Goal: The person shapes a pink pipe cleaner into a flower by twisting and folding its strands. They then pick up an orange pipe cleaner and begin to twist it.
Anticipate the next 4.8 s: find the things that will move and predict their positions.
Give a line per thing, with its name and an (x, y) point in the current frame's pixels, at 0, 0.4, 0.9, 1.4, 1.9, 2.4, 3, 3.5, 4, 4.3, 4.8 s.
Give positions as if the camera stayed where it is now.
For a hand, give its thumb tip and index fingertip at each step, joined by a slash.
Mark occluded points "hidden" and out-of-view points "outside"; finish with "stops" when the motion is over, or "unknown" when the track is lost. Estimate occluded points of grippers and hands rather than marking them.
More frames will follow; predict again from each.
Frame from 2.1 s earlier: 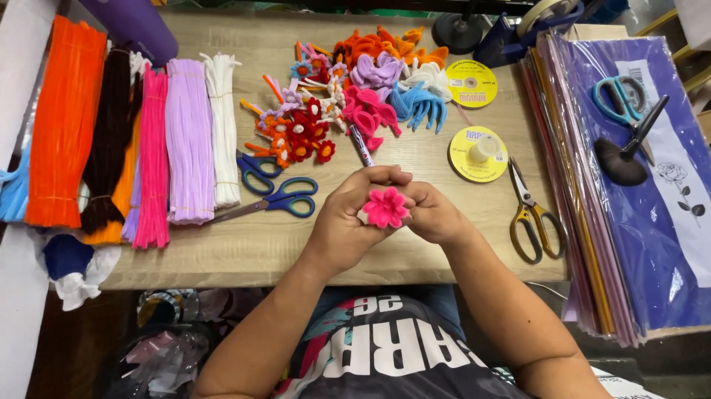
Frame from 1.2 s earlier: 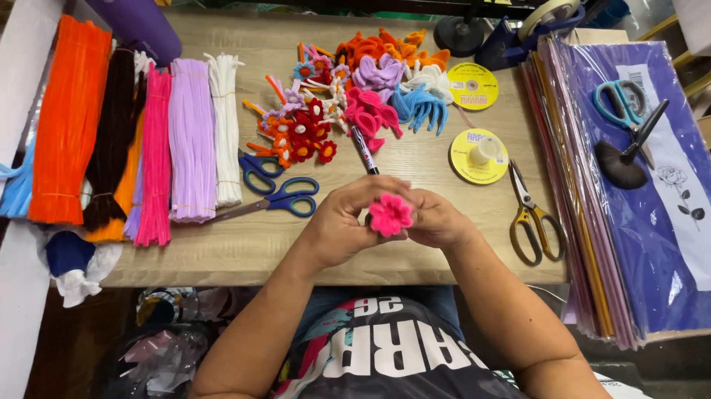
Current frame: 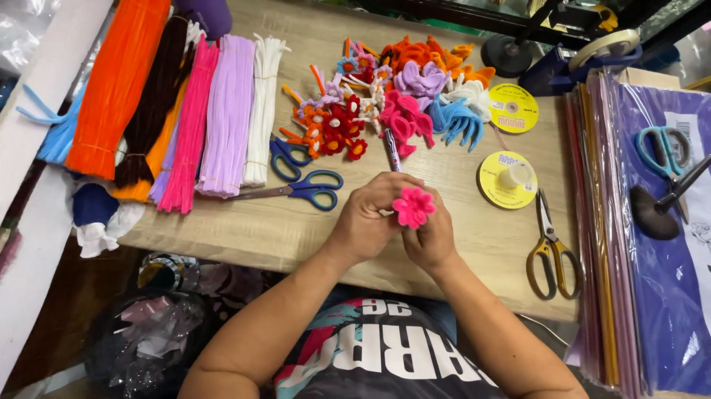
pink pipe cleaner flower: (413, 207) (405, 197) (409, 217) (410, 197) (414, 195) (417, 188) (419, 183) (420, 185) (423, 186) (422, 186) (426, 192)
left hand: (426, 215)/(425, 205) (416, 192)/(411, 188) (412, 226)/(415, 205) (417, 199)/(418, 193) (409, 198)/(415, 190) (415, 192)/(422, 188) (418, 186)/(422, 177) (420, 187)/(424, 180) (421, 189)/(426, 179) (420, 187)/(427, 182) (409, 177)/(429, 176)
right hand: (407, 210)/(402, 204) (431, 213)/(420, 197) (425, 217)/(427, 216) (421, 205)/(422, 208) (425, 198)/(427, 193) (428, 192)/(430, 193) (429, 190)/(438, 179) (434, 188)/(437, 191) (436, 184)/(439, 183) (437, 186)/(441, 183) (465, 175)/(446, 175)

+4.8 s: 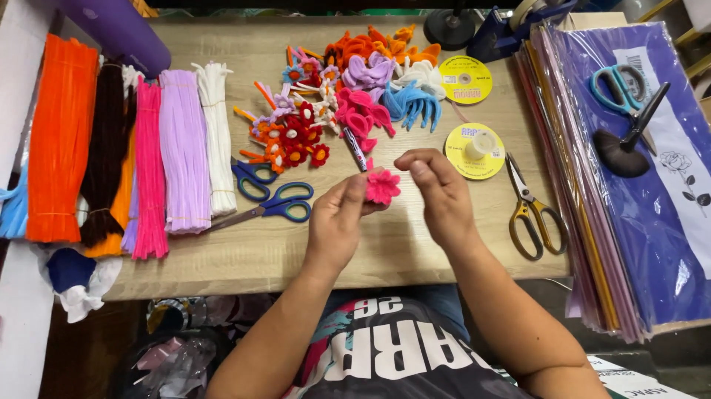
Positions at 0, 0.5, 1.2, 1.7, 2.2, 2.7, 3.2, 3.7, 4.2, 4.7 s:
pink pipe cleaner flower: (381, 186) (398, 195) (402, 196) (424, 201) (406, 187) (407, 199) (389, 200) (398, 185) (392, 186) (392, 186)
left hand: (360, 176)/(382, 170) (368, 185)/(394, 177) (399, 211)/(401, 181) (426, 224)/(425, 195) (410, 199)/(411, 202) (407, 213)/(408, 214) (393, 214)/(387, 209) (353, 260)/(350, 231) (350, 249)/(346, 229) (121, 258)/(115, 249)
right hand: (416, 161)/(399, 164) (399, 200)/(383, 186) (396, 192)/(387, 175) (422, 214)/(415, 195) (423, 211)/(413, 205) (418, 218)/(412, 213) (402, 223)/(403, 208) (412, 190)/(408, 179) (411, 178)/(403, 175) (429, 179)/(415, 170)

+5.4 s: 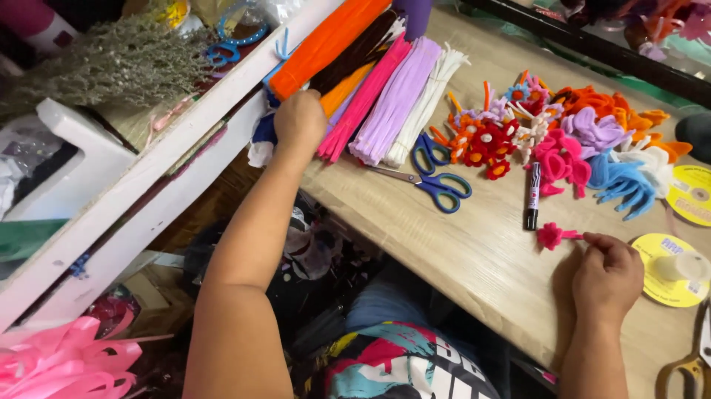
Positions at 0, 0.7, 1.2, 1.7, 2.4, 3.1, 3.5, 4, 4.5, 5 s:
orange pipe cleaner: hidden hidden hidden (363, 60) (520, 284) (528, 312) (528, 301) (519, 301) (518, 288) (523, 278)
left hand: (306, 112)/(317, 104) (332, 84)/(335, 87) (329, 79)/(332, 83) (354, 66)/(358, 73) (471, 278)/(475, 281) (526, 304)/(535, 300) (518, 274)/(512, 290) (510, 301)/(507, 303) (516, 287)/(514, 288) (521, 274)/(523, 277)
right hand: (599, 252)/(588, 238) (594, 250)/(588, 240) (593, 250)/(590, 240) (595, 251)/(590, 240) (551, 281)/(541, 255) (523, 320)/(515, 326) (538, 302)/(542, 295) (532, 304)/(541, 300) (527, 297)/(536, 293) (527, 290)/(529, 285)

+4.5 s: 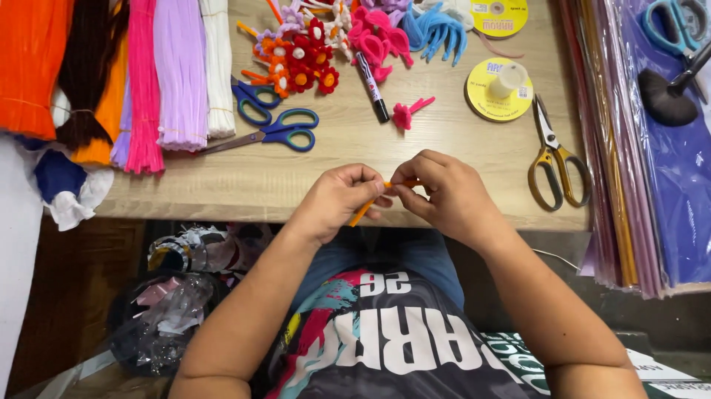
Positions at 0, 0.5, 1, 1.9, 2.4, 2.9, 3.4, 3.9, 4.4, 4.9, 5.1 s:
orange pipe cleaner: (387, 185) (382, 175) (383, 201) (382, 189) (390, 184) (391, 181) (392, 177) (373, 172) (377, 177) (361, 167) (368, 176)
left hand: (385, 184)/(386, 186) (382, 170)/(384, 172) (389, 192)/(390, 192) (385, 194)/(387, 189) (380, 182)/(380, 182) (385, 181)/(386, 183) (386, 180)/(385, 184) (367, 167)/(364, 171) (373, 182)/(370, 186) (355, 164)/(355, 167) (364, 179)/(362, 182)
right hand: (396, 188)/(400, 180) (389, 184)/(385, 179) (392, 192)/(392, 186) (392, 188)/(396, 183) (401, 186)/(403, 184) (388, 184)/(394, 180) (395, 178)/(400, 163) (386, 182)/(380, 179) (377, 166)/(376, 158) (371, 175)/(372, 171) (367, 160)/(370, 146)

